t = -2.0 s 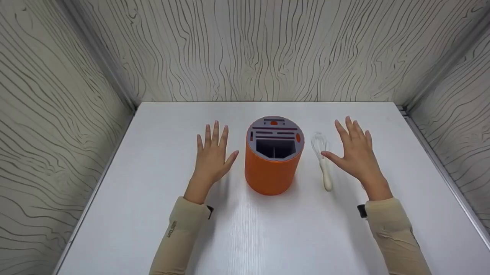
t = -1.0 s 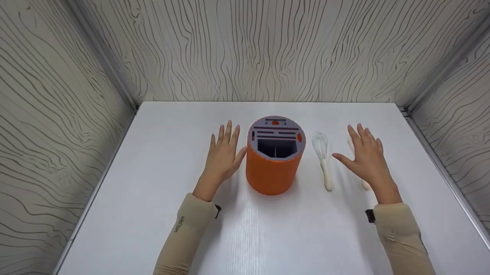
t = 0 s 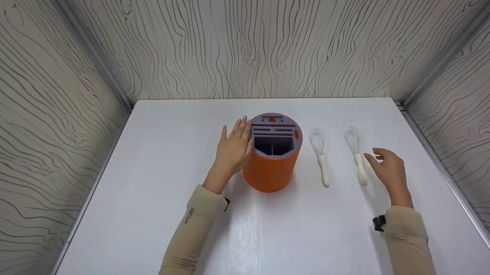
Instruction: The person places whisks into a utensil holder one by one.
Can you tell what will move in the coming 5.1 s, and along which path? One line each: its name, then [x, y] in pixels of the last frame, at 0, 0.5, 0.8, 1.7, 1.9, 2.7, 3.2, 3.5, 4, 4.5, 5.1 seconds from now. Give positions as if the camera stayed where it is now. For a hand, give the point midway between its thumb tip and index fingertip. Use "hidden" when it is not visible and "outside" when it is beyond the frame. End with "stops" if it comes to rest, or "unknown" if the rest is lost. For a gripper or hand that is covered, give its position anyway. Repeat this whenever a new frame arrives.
white whisk with cream handle: [358, 157] [358, 157] [358, 157] [358, 156] [359, 156] [363, 157] [365, 157] [363, 157] [365, 158] [367, 157] [369, 156]
right hand: [375, 158] [370, 165] [367, 167] [363, 173] [364, 173] [367, 173] [368, 173] [367, 173] [366, 174] [368, 174] [370, 172]

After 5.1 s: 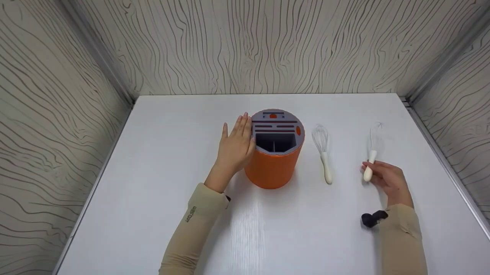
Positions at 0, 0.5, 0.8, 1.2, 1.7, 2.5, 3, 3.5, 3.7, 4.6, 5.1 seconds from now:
white whisk with cream handle: [373, 153] [372, 150] [372, 149] [372, 148] [370, 145] [368, 144] [369, 142] [369, 140] [370, 138] [365, 133] [360, 132]
right hand: [373, 170] [372, 167] [372, 166] [372, 166] [368, 165] [366, 164] [366, 162] [366, 160] [367, 159] [362, 155] [357, 155]

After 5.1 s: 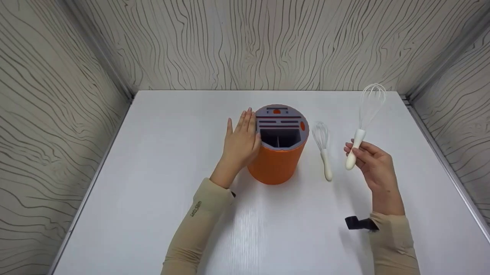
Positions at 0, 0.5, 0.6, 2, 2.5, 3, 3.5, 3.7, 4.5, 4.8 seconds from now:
white whisk with cream handle: [361, 129] [358, 127] [358, 126] [345, 120] [337, 117] [333, 115] [328, 112] [327, 112] [317, 110] [316, 109]
right hand: [358, 152] [355, 149] [354, 149] [341, 143] [334, 142] [330, 140] [326, 138] [324, 138] [314, 137] [312, 135]

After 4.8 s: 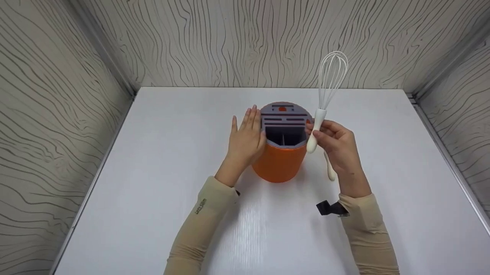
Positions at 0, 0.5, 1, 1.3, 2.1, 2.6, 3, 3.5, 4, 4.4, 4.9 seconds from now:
white whisk with cream handle: [322, 106] [316, 101] [306, 99] [300, 98] [297, 99] [298, 101] [298, 102] [294, 112] [291, 118] [291, 120] [287, 125]
right hand: [318, 134] [311, 129] [301, 127] [296, 125] [292, 125] [291, 125] stops

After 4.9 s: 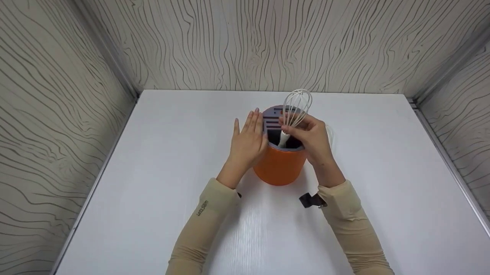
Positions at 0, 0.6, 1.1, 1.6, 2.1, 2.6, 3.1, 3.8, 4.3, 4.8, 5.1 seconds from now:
white whisk with cream handle: [289, 128] [287, 130] [286, 132] [285, 132] [284, 135] [284, 136] [284, 137] [284, 137] [276, 141] stops

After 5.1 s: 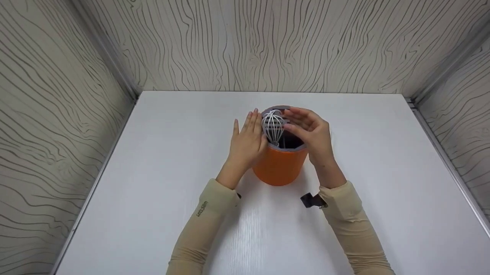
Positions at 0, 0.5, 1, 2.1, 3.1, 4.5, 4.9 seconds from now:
right hand: [293, 124] [305, 121] [327, 122] [352, 141] [349, 165] [338, 173] [340, 173]

